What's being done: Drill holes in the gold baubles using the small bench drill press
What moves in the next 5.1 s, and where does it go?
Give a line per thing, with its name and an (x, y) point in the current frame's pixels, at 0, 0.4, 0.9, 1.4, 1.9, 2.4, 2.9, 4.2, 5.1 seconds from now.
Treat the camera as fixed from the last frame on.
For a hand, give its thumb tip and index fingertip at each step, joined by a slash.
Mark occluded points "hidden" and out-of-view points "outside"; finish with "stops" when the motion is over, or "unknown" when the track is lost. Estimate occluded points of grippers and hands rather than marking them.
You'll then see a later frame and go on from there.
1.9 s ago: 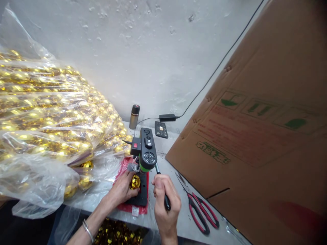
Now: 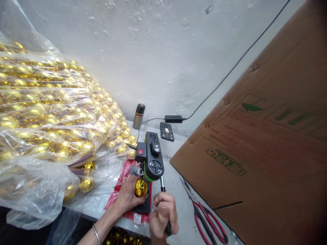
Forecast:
gold faceted bauble: (141, 188) (140, 188) (139, 189) (129, 233) hidden hidden hidden hidden hidden
gold faceted bauble: hidden hidden hidden hidden (118, 158) (133, 191) (139, 188) stops
drill press lever with black grip: (165, 206) (165, 205) (160, 201) (171, 202) (168, 202) (170, 204) (170, 203) (166, 204) (166, 205)
left hand: (143, 194)/(142, 182) (145, 195)/(142, 182) (145, 196)/(143, 180) (120, 168)/(122, 162) (124, 158)/(120, 150) (135, 195)/(136, 177) (140, 192)/(141, 180) (143, 195)/(140, 187) (143, 196)/(141, 187)
right hand: (163, 205)/(154, 212) (162, 206)/(152, 213) (159, 203)/(152, 209) (167, 190)/(159, 202) (165, 193)/(158, 207) (166, 193)/(158, 202) (166, 193)/(158, 204) (163, 202)/(154, 209) (163, 204)/(155, 212)

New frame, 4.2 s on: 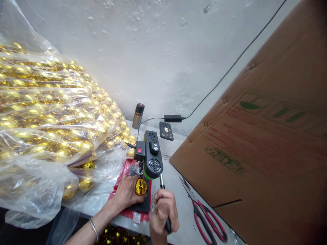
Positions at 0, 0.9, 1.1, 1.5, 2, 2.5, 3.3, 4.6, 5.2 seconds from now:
gold faceted bauble: (141, 187) (140, 188) (140, 189) (138, 189) (137, 190) (118, 233) hidden hidden hidden
gold faceted bauble: hidden hidden hidden hidden hidden hidden (126, 173) (141, 186) (140, 186)
left hand: (143, 195)/(140, 187) (143, 195)/(140, 186) (143, 195)/(141, 185) (144, 195)/(141, 184) (146, 196)/(143, 182) (124, 165)/(127, 164) (128, 168)/(129, 171) (142, 191)/(141, 179) (142, 192)/(142, 179)
right hand: (162, 201)/(153, 207) (162, 203)/(154, 210) (163, 202)/(154, 210) (165, 203)/(154, 209) (163, 201)/(154, 208) (164, 193)/(158, 204) (166, 190)/(158, 201) (166, 191)/(157, 201) (163, 200)/(154, 209)

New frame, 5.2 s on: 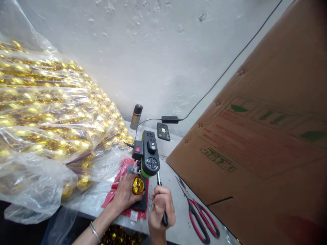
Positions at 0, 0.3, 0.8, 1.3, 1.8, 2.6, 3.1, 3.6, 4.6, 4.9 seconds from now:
gold faceted bauble: (138, 186) (139, 186) (139, 187) (139, 186) (141, 185) (136, 196) hidden hidden hidden hidden
gold faceted bauble: hidden hidden hidden hidden hidden hidden hidden (110, 153) (133, 179) (137, 184)
drill press lever with black grip: (161, 198) (162, 199) (162, 200) (162, 200) (162, 199) (170, 191) (165, 196) (164, 195) (167, 195) (169, 194)
left hand: (140, 191)/(139, 178) (139, 191)/(139, 178) (140, 192)/(139, 179) (141, 192)/(139, 179) (141, 192)/(140, 179) (142, 209)/(138, 186) (110, 153)/(115, 151) (115, 152)/(111, 155) (137, 181)/(134, 171) (138, 190)/(138, 175)
right hand: (160, 197)/(152, 206) (160, 198)/(151, 205) (160, 198)/(152, 206) (160, 200)/(152, 207) (160, 200)/(151, 207) (167, 179)/(159, 189) (162, 184)/(154, 192) (162, 187)/(154, 192) (165, 183)/(155, 194) (167, 180)/(157, 192)

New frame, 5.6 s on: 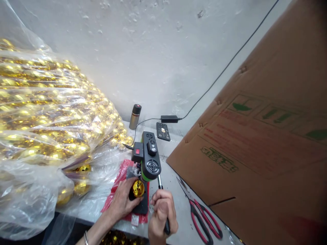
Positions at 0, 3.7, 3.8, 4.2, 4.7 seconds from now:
gold faceted bauble: hidden (117, 156) (117, 159) (124, 167) (121, 167)
left hand: (138, 196)/(138, 180) (111, 153)/(113, 152) (116, 156)/(117, 153) (124, 171)/(127, 161) (124, 166)/(124, 161)

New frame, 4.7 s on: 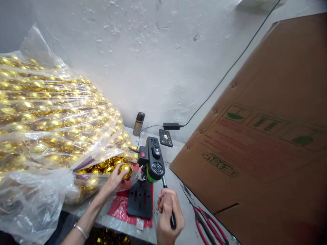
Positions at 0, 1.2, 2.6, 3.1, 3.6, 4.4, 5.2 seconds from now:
gold faceted bauble: (126, 171) (129, 190) (141, 192) (139, 192) (136, 189) (141, 193) (143, 194)
drill press lever with black grip: (169, 203) (170, 204) (174, 200) (174, 201) (174, 198) (170, 203) (167, 206)
left hand: (130, 170)/(129, 166) (129, 181)/(131, 187) (142, 200)/(142, 184) (140, 199)/(139, 184) (138, 195)/(138, 182) (142, 200)/(142, 185) (144, 203)/(144, 187)
right hand: (166, 195)/(159, 210) (168, 193)/(158, 202) (171, 186)/(163, 202) (171, 186)/(162, 202) (171, 185)/(162, 200) (168, 195)/(158, 206) (168, 204)/(157, 213)

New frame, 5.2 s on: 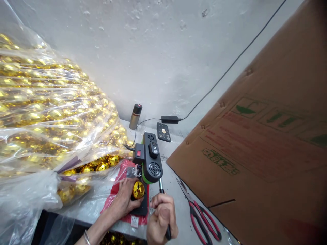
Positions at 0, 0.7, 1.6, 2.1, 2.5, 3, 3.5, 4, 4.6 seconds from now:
gold faceted bauble: (138, 190) (138, 189) (137, 187) (130, 202) hidden hidden hidden hidden hidden
gold faceted bauble: hidden hidden hidden hidden hidden (123, 174) (132, 183) (135, 186) (135, 187)
drill press lever with black grip: (164, 208) (163, 207) (156, 204) (171, 201) (165, 203) (168, 201) (170, 201) (165, 204) (162, 203)
left hand: (139, 198)/(140, 183) (138, 196)/(139, 181) (137, 193)/(136, 180) (128, 205)/(128, 184) (116, 157)/(116, 153) (122, 169)/(123, 164) (134, 187)/(133, 173) (137, 191)/(136, 177) (136, 193)/(135, 180)
right hand: (164, 206)/(153, 215) (163, 207)/(151, 214) (156, 209)/(145, 211) (168, 187)/(158, 202) (164, 194)/(153, 203) (166, 190)/(156, 203) (166, 188)/(156, 202) (162, 198)/(153, 209) (162, 206)/(151, 212)

